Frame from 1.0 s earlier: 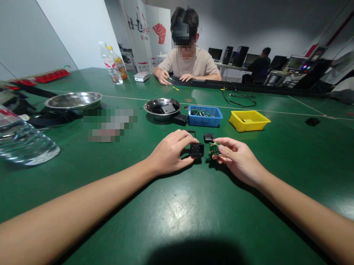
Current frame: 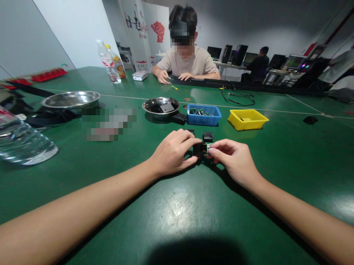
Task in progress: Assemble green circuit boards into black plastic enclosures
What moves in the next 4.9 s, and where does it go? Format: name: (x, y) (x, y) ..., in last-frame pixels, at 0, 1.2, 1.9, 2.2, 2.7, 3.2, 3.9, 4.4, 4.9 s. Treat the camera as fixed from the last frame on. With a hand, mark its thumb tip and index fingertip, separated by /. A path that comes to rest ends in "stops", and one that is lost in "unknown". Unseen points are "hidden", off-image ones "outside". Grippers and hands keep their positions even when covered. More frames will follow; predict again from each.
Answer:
black plastic enclosure base: (197, 150) (198, 153) (200, 153) (201, 153) (197, 153) (198, 155) (197, 156) (200, 159) (206, 150)
green circuit board: (206, 150) (203, 153) (203, 153) (201, 153) (197, 152) (198, 155) (198, 154) (200, 158) (207, 149)
black rectangular plastic frame: (190, 132) (190, 132) (190, 132) (190, 132) (190, 132) (190, 132) (187, 136) (184, 140) (190, 147)
black square plastic lid: (208, 137) (208, 137) (208, 137) (208, 137) (208, 137) (219, 136) (222, 135) (225, 133) (225, 133)
left hand: (197, 155)/(200, 143) (199, 157)/(204, 148) (204, 160)/(203, 149) (203, 161)/(203, 148) (198, 159)/(197, 149) (198, 162)/(196, 152) (184, 143)/(184, 140) (187, 146)/(179, 146) (190, 153)/(191, 141)
right hand: (207, 150)/(210, 151) (204, 157)/(201, 155) (206, 159)/(205, 155) (206, 160)/(202, 155) (212, 146)/(207, 131) (218, 139)/(219, 137) (213, 148)/(211, 143) (203, 165)/(199, 158) (210, 155)/(204, 143)

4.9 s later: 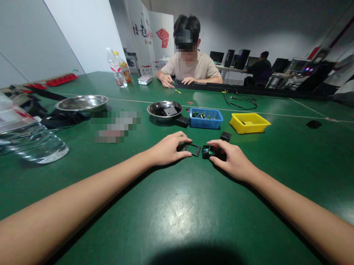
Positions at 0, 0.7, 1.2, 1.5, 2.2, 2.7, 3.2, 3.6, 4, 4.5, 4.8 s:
green circuit board: (209, 152) (207, 150) (210, 151) (205, 156) stops
black rectangular plastic frame: (192, 149) (205, 153) (224, 133) (223, 134) (214, 142) (204, 154) stops
left hand: (192, 155)/(194, 143) (205, 165)/(204, 147) (202, 160)/(209, 152) (203, 161)/(201, 159) (204, 163)/(198, 153) (204, 168)/(204, 142) (202, 164)/(204, 149) (203, 163)/(204, 148) (202, 163)/(204, 150) stops
right hand: (211, 158)/(206, 146) (208, 163)/(205, 146) (227, 132)/(223, 136) (226, 133)/(223, 137) (218, 146)/(215, 143) (207, 163)/(203, 149) stops

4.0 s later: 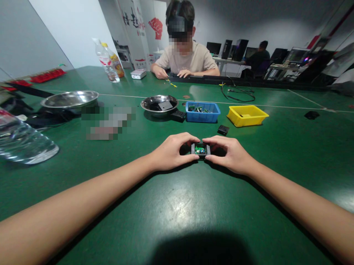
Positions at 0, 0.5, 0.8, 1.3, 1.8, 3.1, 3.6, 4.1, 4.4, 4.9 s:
left hand: (199, 158)/(201, 144) (199, 158)/(201, 145) (200, 158)/(200, 146) (200, 159)/(197, 149) (200, 158)/(197, 150) (201, 159)/(197, 151) (200, 159)/(196, 150) (201, 160)/(197, 152) (200, 159)/(197, 151) (198, 167)/(198, 149)

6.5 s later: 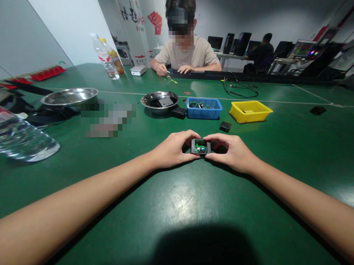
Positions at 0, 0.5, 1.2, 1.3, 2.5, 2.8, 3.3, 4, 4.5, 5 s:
left hand: (200, 157)/(201, 142) (201, 158)/(201, 143) (203, 158)/(200, 144) (203, 158)/(198, 144) (204, 157)/(197, 148) (204, 156)/(197, 148) (204, 156)/(197, 148) (204, 157)/(197, 148) (205, 157)/(197, 148) (202, 165)/(198, 148)

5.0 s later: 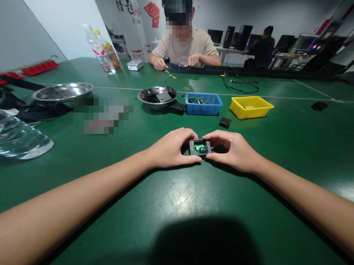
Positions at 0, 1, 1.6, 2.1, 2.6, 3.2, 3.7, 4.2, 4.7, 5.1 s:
black plastic enclosure base: (200, 149) (200, 157) stops
black rectangular plastic frame: (200, 147) (200, 156) stops
left hand: (201, 162)/(197, 144) (199, 165)/(200, 151) (199, 167)/(200, 150) (199, 167)/(199, 150) (199, 167)/(196, 151) (199, 166)/(195, 151) (199, 164)/(195, 151) (200, 164)/(194, 152) (201, 164)/(194, 153) (201, 166)/(194, 156)
right hand: (207, 158)/(201, 141) (209, 163)/(200, 149) stops

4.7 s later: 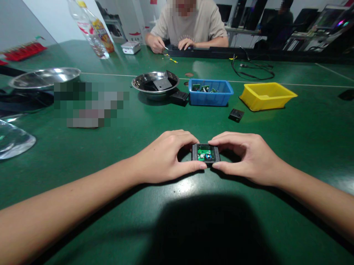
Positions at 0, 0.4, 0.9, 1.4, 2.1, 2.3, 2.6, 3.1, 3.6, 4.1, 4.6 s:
black plastic enclosure base: (206, 155) (206, 155) (206, 154) (206, 154) (205, 136) (201, 133) (200, 132) (199, 139) (201, 141) (203, 144) (202, 146)
green circuit board: (205, 155) (206, 155) (206, 154) (206, 153) (207, 135) (202, 130) (201, 132) (200, 136) (201, 140) (203, 143) (202, 144)
black rectangular plastic frame: (206, 153) (206, 154) (206, 152) (206, 152) (205, 134) (201, 131) (200, 131) (199, 137) (201, 140) (203, 144) (201, 146)
black square plastic lid: (236, 115) (236, 115) (236, 115) (236, 115) (236, 115) (235, 117) (236, 125) (240, 120) (235, 123) (235, 124) (223, 148)
left hand: (208, 167)/(200, 152) (208, 169)/(199, 155) (206, 165)/(200, 150) (207, 163)/(204, 147) (198, 148)/(206, 135) (194, 140)/(201, 133) (194, 142)/(199, 129) (198, 148)/(194, 138) (200, 151)/(201, 129) (202, 157)/(203, 132) (208, 159)/(215, 132)
right hand: (215, 167)/(207, 148) (215, 167)/(207, 149) (214, 168)/(208, 143) (213, 165)/(210, 147) (227, 128)/(224, 117) (231, 123)/(226, 116) (227, 129)/(224, 117) (233, 129)/(230, 111) (230, 134)/(228, 113) (231, 128)/(226, 118) (221, 145)/(222, 139)

